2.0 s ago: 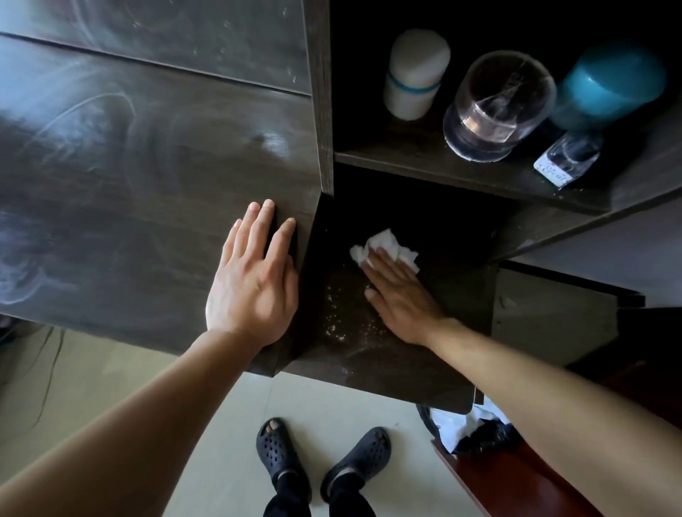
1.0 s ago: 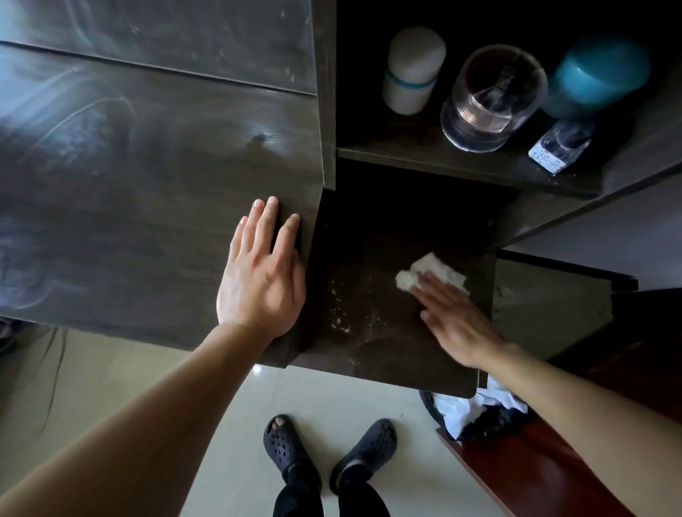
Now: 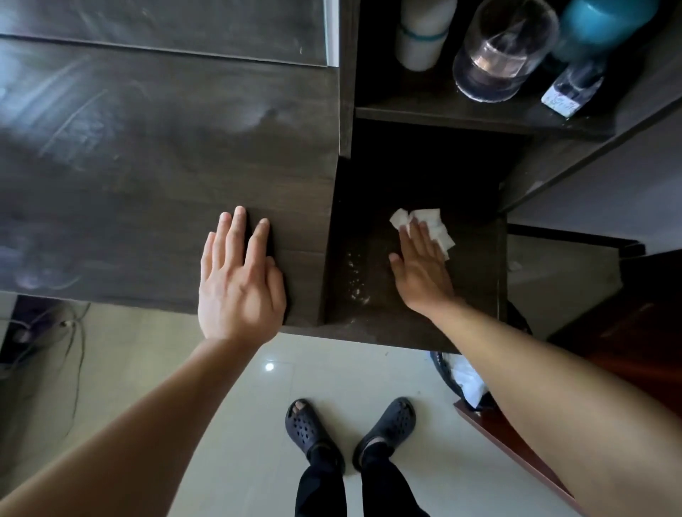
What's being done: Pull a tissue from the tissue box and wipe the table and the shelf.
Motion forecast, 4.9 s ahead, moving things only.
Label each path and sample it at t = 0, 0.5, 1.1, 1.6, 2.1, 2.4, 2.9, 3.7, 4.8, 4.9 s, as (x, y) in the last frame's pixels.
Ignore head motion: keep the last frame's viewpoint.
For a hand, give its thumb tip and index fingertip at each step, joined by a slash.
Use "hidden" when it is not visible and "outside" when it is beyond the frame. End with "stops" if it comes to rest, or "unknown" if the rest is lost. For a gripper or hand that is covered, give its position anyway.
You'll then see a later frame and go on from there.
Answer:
white crumpled tissue: (424, 227) (374, 200) (358, 319) (449, 275) (454, 295) (376, 349) (420, 290) (345, 272) (485, 285) (485, 298)
right hand: (393, 253)/(403, 224) (355, 238)/(352, 202) (377, 352)/(343, 337) (470, 289)/(455, 266) (444, 310)/(445, 312) (389, 365)/(381, 331) (431, 295)/(427, 288) (345, 280)/(347, 247) (500, 336)/(483, 295) (490, 351)/(479, 309)

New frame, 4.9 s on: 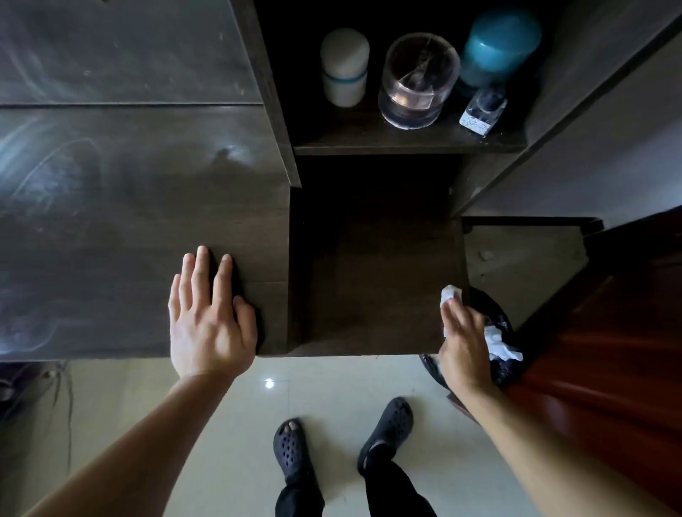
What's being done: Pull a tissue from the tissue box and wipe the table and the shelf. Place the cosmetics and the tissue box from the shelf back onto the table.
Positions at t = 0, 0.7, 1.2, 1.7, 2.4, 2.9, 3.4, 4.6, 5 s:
white crumpled tissue: (450, 297) (488, 435) (485, 365) (483, 353) hidden hidden hidden hidden hidden
clear round jar with pinkish lid: (418, 81) (418, 81) (418, 81) (418, 81) (418, 81) (418, 81) (432, 81) outside outside
small square glass bottle with black cap: (483, 111) (483, 111) (483, 111) (483, 111) (483, 111) (483, 111) (487, 131) outside outside
left hand: (237, 296)/(221, 260) (415, 356)/(419, 337) (441, 306)/(441, 282) (441, 318)/(443, 295) (333, 324)/(345, 296) (380, 147)/(376, 107) (421, 123)/(459, 39) outside outside
right hand: (461, 346)/(446, 308) (491, 431)/(483, 431) (489, 358)/(477, 354) (481, 377)/(475, 372) (469, 360)/(461, 339) (486, 145)/(486, 88) (475, 165)/(472, 133) outside/(8, 275) outside

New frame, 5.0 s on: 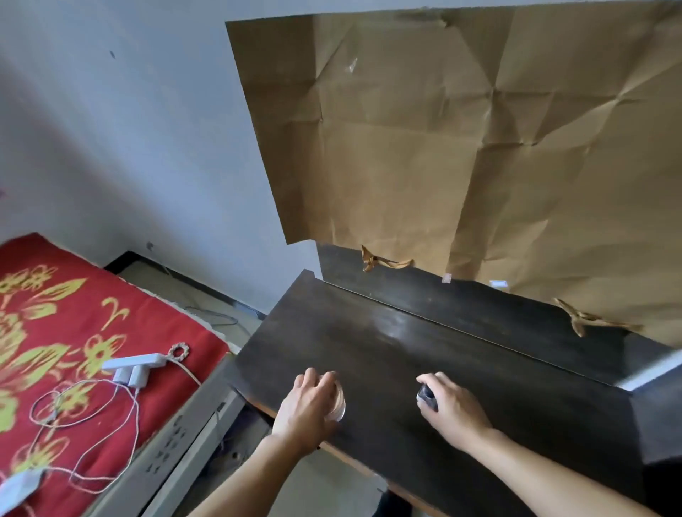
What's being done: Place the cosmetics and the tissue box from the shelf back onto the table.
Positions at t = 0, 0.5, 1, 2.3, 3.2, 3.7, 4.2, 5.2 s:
clear round jar with pinkish lid: (332, 401) (310, 322) (316, 296) stops
small square glass bottle with black cap: (426, 397) (357, 320) (337, 299) stops
white jar with teal band: outside outside outside outside outside outside outside (440, 507)
teal jar: outside outside outside outside outside outside outside (545, 490)
left hand: (336, 413)/(337, 378) (313, 324)/(314, 304) (313, 300)/(320, 284) outside outside outside outside (428, 503)/(425, 472)
right hand: (419, 401)/(417, 381) (353, 321)/(354, 306) (337, 304)/(336, 293) outside outside outside outside outside/(534, 469)

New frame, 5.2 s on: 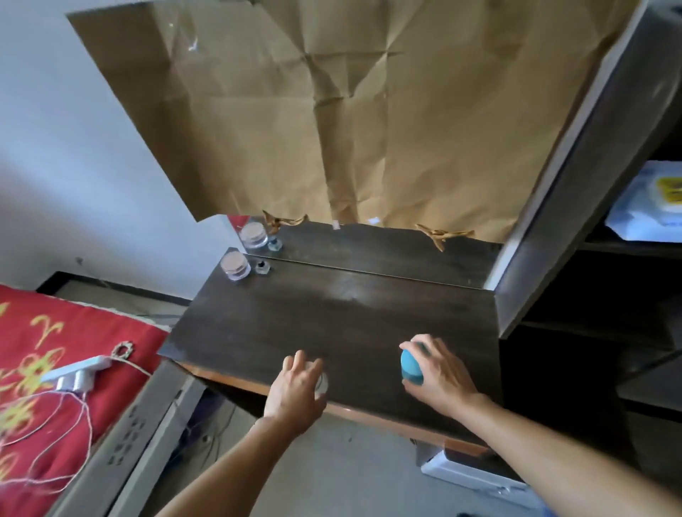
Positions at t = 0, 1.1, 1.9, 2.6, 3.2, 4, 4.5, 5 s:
white jar with teal band: (320, 384) (263, 283) (279, 264) (281, 270) stops
teal jar: (412, 364) (297, 271) (309, 274) stops
light blue wet tissue pack with yellow lid: (655, 205) (655, 205) (655, 205) (655, 205) (655, 205) outside (652, 264) (348, 371)
left hand: (322, 390)/(320, 371) (258, 284)/(269, 266) (279, 288)/(287, 275) (448, 376)/(451, 371) outside outside (624, 350)/(631, 279) (328, 435)/(323, 377)
right hand: (406, 385)/(402, 350) (288, 281)/(291, 260) (322, 288)/(334, 273) (530, 409)/(540, 401) outside outside outside (394, 354)/(388, 330)

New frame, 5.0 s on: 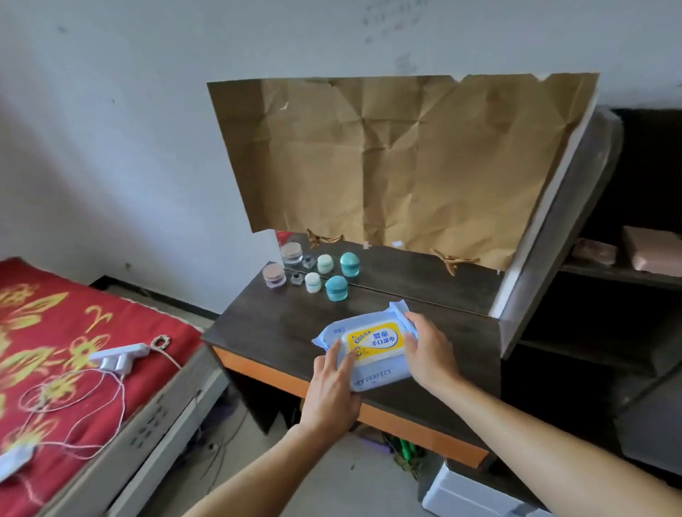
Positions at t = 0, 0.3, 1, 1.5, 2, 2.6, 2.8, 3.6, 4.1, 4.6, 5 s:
light blue wet tissue pack with yellow lid: (371, 345) (305, 337) (256, 308) (255, 306) (259, 301) stops
small clear pink compact: (594, 252) (594, 252) (594, 252) (594, 252) (594, 252) (594, 252) (594, 252) (614, 247) (616, 275) (548, 306) (456, 326)
pink rectangular box: (654, 250) (654, 250) (654, 250) (654, 250) (654, 250) (654, 250) (654, 250) (654, 250) (657, 247) (641, 255) (586, 296)
left hand: (353, 386)/(353, 343) (292, 368)/(288, 337) (245, 325)/(246, 310) (245, 317)/(247, 313) (285, 295)/(288, 295) (449, 345)/(453, 343) (520, 329)/(528, 325) (615, 266)/(614, 240) (595, 289)/(611, 263) (531, 319)/(542, 294) (453, 343)/(455, 313)
right hand: (409, 331)/(406, 315) (329, 320)/(328, 308) (274, 297)/(272, 286) (268, 290)/(266, 283) (319, 291)/(325, 284) (491, 357)/(499, 345) (571, 349)/(582, 336) (665, 256)/(674, 241) (641, 265)/(659, 253) (617, 269)/(655, 256) (566, 320)/(617, 287)

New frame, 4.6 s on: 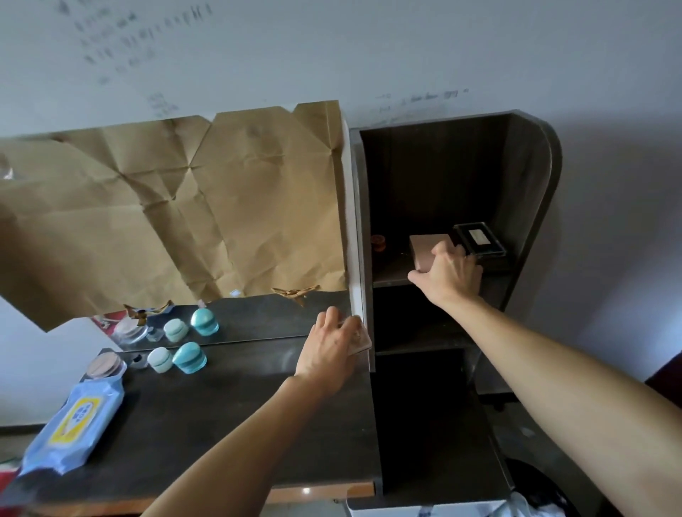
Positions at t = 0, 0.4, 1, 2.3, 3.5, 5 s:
small clear pink compact: (357, 338) (287, 386) (175, 424) hidden (228, 359) (228, 359)
pink rectangular box: (430, 254) (387, 315) (244, 369) (250, 359) stops
flat black case with clear edges: (480, 239) (480, 239) (480, 239) (480, 239) (480, 239) (441, 294)
left hand: (353, 351)/(357, 320) (290, 402)/(288, 366) (181, 429)/(180, 405) (232, 353)/(240, 344) (417, 267)/(415, 247) (364, 331)/(367, 329)
right hand: (413, 274)/(438, 253) (374, 348)/(407, 300) (239, 397)/(253, 357) (278, 370)/(276, 355) (480, 309)/(478, 292) (446, 318)/(445, 287)

